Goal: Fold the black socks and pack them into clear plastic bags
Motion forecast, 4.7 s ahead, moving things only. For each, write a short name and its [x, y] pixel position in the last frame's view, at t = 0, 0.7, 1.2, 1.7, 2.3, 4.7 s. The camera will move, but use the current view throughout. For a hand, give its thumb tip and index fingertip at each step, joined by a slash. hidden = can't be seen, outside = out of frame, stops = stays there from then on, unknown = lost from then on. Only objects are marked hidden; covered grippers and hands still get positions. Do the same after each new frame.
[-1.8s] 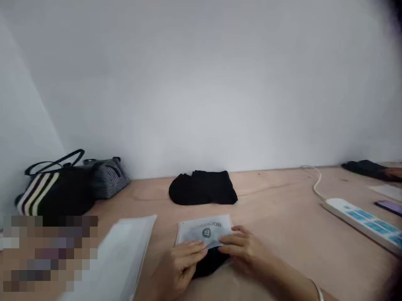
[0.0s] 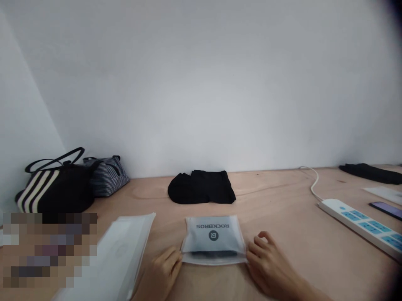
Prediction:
frosted plastic zip bag: [214, 239] [264, 236] [276, 220] stops
black sock: [214, 246] [262, 241] [273, 221] stops
black sock: [202, 186] [202, 186] [202, 186] [202, 186] [202, 247] [203, 248]
left hand: [178, 258]/[184, 260] [181, 259]/[179, 240] [183, 244]/[183, 241] unknown
right hand: [250, 265]/[250, 268] [229, 237]/[230, 219] [240, 208]/[238, 201] [220, 199]/[218, 200] [221, 238]/[221, 238] [265, 278]/[247, 270]

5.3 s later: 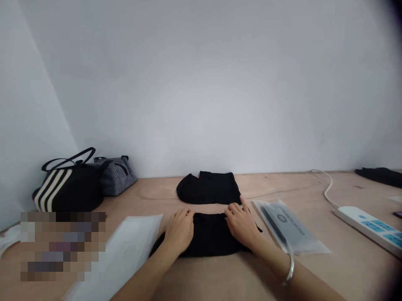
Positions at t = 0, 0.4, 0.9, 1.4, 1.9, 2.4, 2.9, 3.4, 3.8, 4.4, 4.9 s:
black sock: [209, 235] [210, 235] [216, 235] [219, 233] [228, 233] [217, 235] [209, 231] [215, 245] [215, 245] [214, 252] [227, 241]
left hand: [192, 220]/[196, 212] [198, 241]/[194, 224] [170, 240]/[173, 226] [189, 224]/[180, 203] [235, 249]/[232, 229] [197, 276]/[182, 243] [193, 272]/[183, 237] [214, 270]/[214, 236] [205, 250]/[206, 227] [207, 254]/[208, 232] [155, 241]/[146, 246]
right hand: [229, 219]/[225, 215] [223, 245]/[222, 222] [193, 249]/[196, 224] [206, 236]/[206, 218] [249, 233]/[251, 213] [238, 216]/[234, 202] [202, 260]/[198, 237] [230, 265]/[221, 244] [233, 242]/[223, 234] [219, 262]/[209, 237] [225, 258]/[223, 237]

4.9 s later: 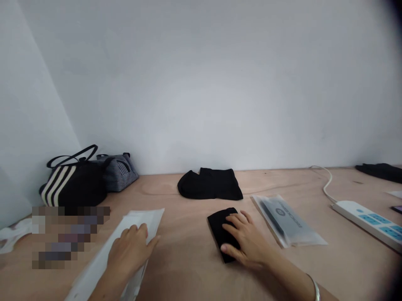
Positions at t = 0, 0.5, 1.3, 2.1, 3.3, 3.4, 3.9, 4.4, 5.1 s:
black sock: [226, 232] [229, 222] [224, 229] [226, 236] [218, 249] [218, 252] [217, 249] [217, 246] [215, 244]
frosted plastic zip bag: [126, 251] [170, 248] [194, 237] [193, 234] [204, 225] [206, 225] [209, 225] [208, 224] [209, 229]
left hand: [156, 233]/[149, 238] [185, 230]/[183, 239] [208, 229]/[211, 236] [211, 225]/[215, 233] [210, 257]/[219, 237] [205, 252]/[217, 237] [210, 257]/[218, 239] [204, 248]/[215, 237] [198, 246]/[208, 249]
right hand: [223, 248]/[222, 230] [226, 243]/[219, 221] [218, 228]/[213, 217] [212, 236]/[209, 223] [221, 270]/[213, 233] [226, 278]/[215, 235] [221, 256]/[217, 237] [229, 242]/[219, 238] [230, 244]/[227, 248]

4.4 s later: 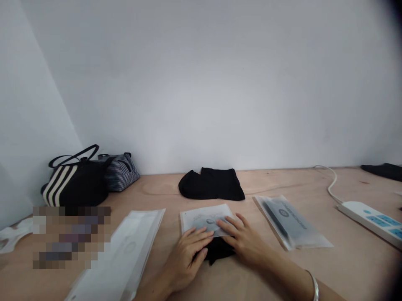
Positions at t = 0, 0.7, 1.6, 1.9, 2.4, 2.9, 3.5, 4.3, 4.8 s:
black sock: [218, 248] [216, 246] [208, 242] [215, 238] [210, 241] [213, 242] [211, 242] [284, 210] [287, 217]
frosted plastic zip bag: [209, 225] [210, 231] [211, 232] [211, 231] [211, 234] [214, 234] [212, 235] [284, 209] [291, 216]
left hand: [205, 250]/[216, 239] [199, 248]/[209, 251] [175, 261]/[189, 248] [175, 259]/[187, 255] [178, 255]/[187, 258] [203, 241]/[207, 221] [204, 226]/[204, 216] [199, 227]/[195, 217] [201, 215]/[197, 211]
right hand: [230, 244]/[220, 240] [232, 246]/[229, 250] [207, 247]/[206, 245] [181, 265]/[183, 258] [228, 259]/[230, 267] [220, 246]/[214, 225] [216, 267]/[208, 223] [266, 208]/[263, 196] [227, 210]/[225, 210]

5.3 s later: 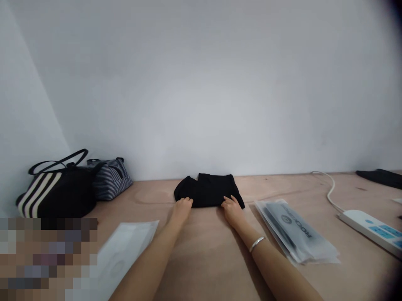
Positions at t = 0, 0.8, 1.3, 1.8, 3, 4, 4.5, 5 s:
black sock: [209, 191] [210, 263] [215, 273] [213, 283] [209, 248] [227, 246] [223, 244] [207, 242]
left hand: [195, 209]/[194, 203] [211, 270]/[205, 240] outside/[203, 286] unknown
right hand: [226, 207]/[221, 209] [227, 256]/[222, 230] outside/[240, 274] outside [216, 251]/[215, 228] [250, 239]/[250, 216] [243, 217]/[244, 206] [190, 259]/[189, 220]

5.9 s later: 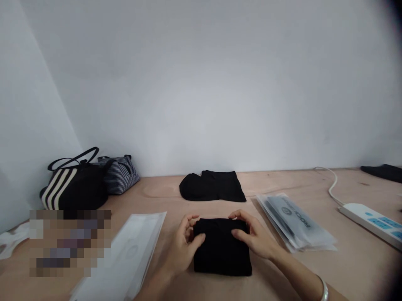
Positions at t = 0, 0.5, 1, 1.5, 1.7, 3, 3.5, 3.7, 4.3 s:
black sock: [221, 246] [226, 240] [235, 237] [240, 229] [232, 231] [233, 274] [223, 253] [225, 252] [224, 248]
frosted plastic zip bag: [129, 253] [129, 253] [124, 259] [199, 248] [199, 248] [212, 232] [210, 228] [211, 227] [216, 229]
left hand: [200, 236]/[200, 219] [197, 239]/[198, 229] [148, 237]/[144, 248] [214, 231]/[215, 238] [213, 232]/[215, 238] [227, 254]/[232, 250] [225, 268]/[229, 238] [217, 259]/[227, 240] [206, 250]/[224, 245]
right hand: [236, 232]/[231, 223] [219, 254]/[215, 232] [234, 274]/[223, 229] [234, 230]/[230, 217] [226, 240]/[223, 220] outside/[230, 253] [226, 258]/[219, 238] [229, 265]/[221, 238] [241, 259]/[229, 247]

